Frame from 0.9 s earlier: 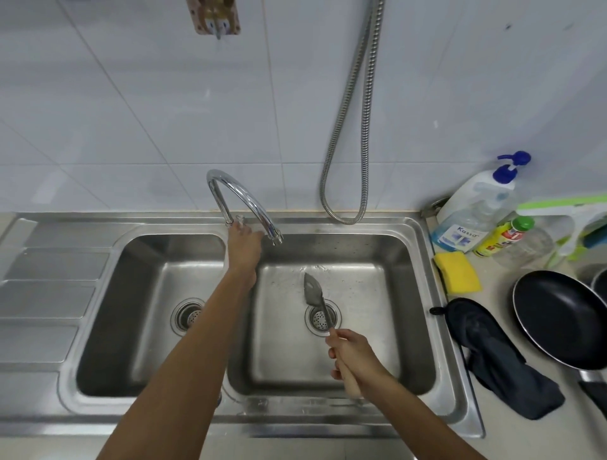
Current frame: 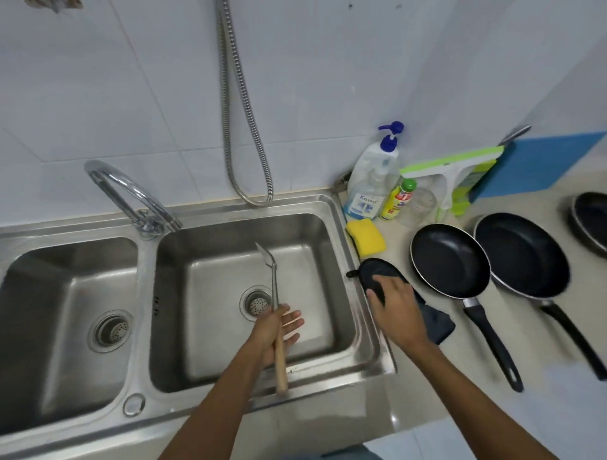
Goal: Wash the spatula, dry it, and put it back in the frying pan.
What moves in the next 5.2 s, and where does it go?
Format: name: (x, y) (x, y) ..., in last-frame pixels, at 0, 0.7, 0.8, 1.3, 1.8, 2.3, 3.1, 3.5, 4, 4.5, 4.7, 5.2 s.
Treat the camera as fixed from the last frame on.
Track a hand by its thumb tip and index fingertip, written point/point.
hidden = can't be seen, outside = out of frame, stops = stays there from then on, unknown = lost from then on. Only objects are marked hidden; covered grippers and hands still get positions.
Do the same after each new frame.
metal spatula with wooden handle: (275, 308) (288, 297) (285, 294) (259, 301) (260, 300) (258, 301) (276, 295) (273, 292) (268, 287) (280, 288) (284, 292) (260, 284)
dark gray cloth: (403, 299) (336, 304) (299, 314) (265, 275) (291, 262) (292, 255) (293, 249) (291, 243) (285, 238) (317, 245) (318, 245) (276, 334)
left hand: (288, 308)/(289, 310) (288, 299)/(295, 309) (275, 295)/(295, 308) (253, 305)/(263, 314) (255, 310)/(257, 301) (248, 314)/(249, 298) (273, 306)/(280, 305) (280, 291)/(282, 307) (273, 261)/(276, 274) (275, 286)/(275, 302) (281, 292)/(276, 312) (253, 255)/(263, 293)
right hand: (373, 291)/(378, 282) (331, 297)/(328, 277) (290, 302)/(288, 282) (268, 256)/(273, 247) (288, 247)/(284, 229) (292, 235)/(292, 224) (297, 232)/(295, 238) (296, 230)/(297, 219) (273, 244)/(270, 233) (333, 217)/(332, 228) (311, 223)/(312, 226) (274, 300)/(276, 310)

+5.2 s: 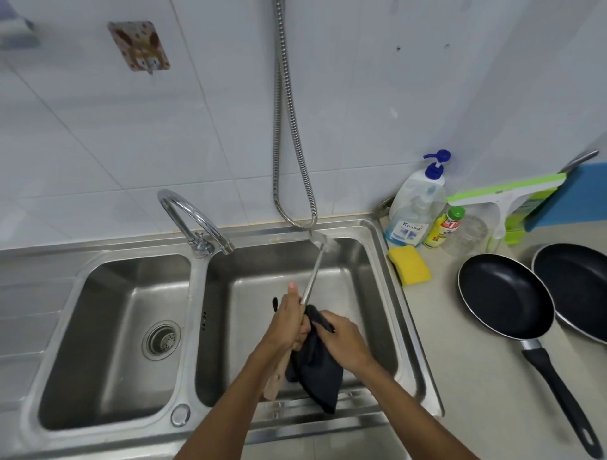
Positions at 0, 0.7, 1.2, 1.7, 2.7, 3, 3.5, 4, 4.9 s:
metal spatula with wooden handle: (302, 308) (305, 322) (308, 327) (317, 327) (354, 358) (441, 381) outside outside outside
dark gray cloth: (316, 360) (425, 322) (488, 365) (455, 353) (455, 359) (455, 359) (455, 359) hidden hidden
left hand: (296, 280)/(305, 317) (303, 323)/(299, 328) (306, 334)/(302, 339) (317, 336)/(320, 336) (375, 354)/(365, 357) (467, 388)/(452, 375) outside outside outside
right hand: (314, 325)/(316, 335) (440, 320)/(441, 309) (469, 331)/(462, 315) (407, 339)/(419, 321) (375, 398)/(367, 379) (466, 433)/(447, 397) outside outside outside

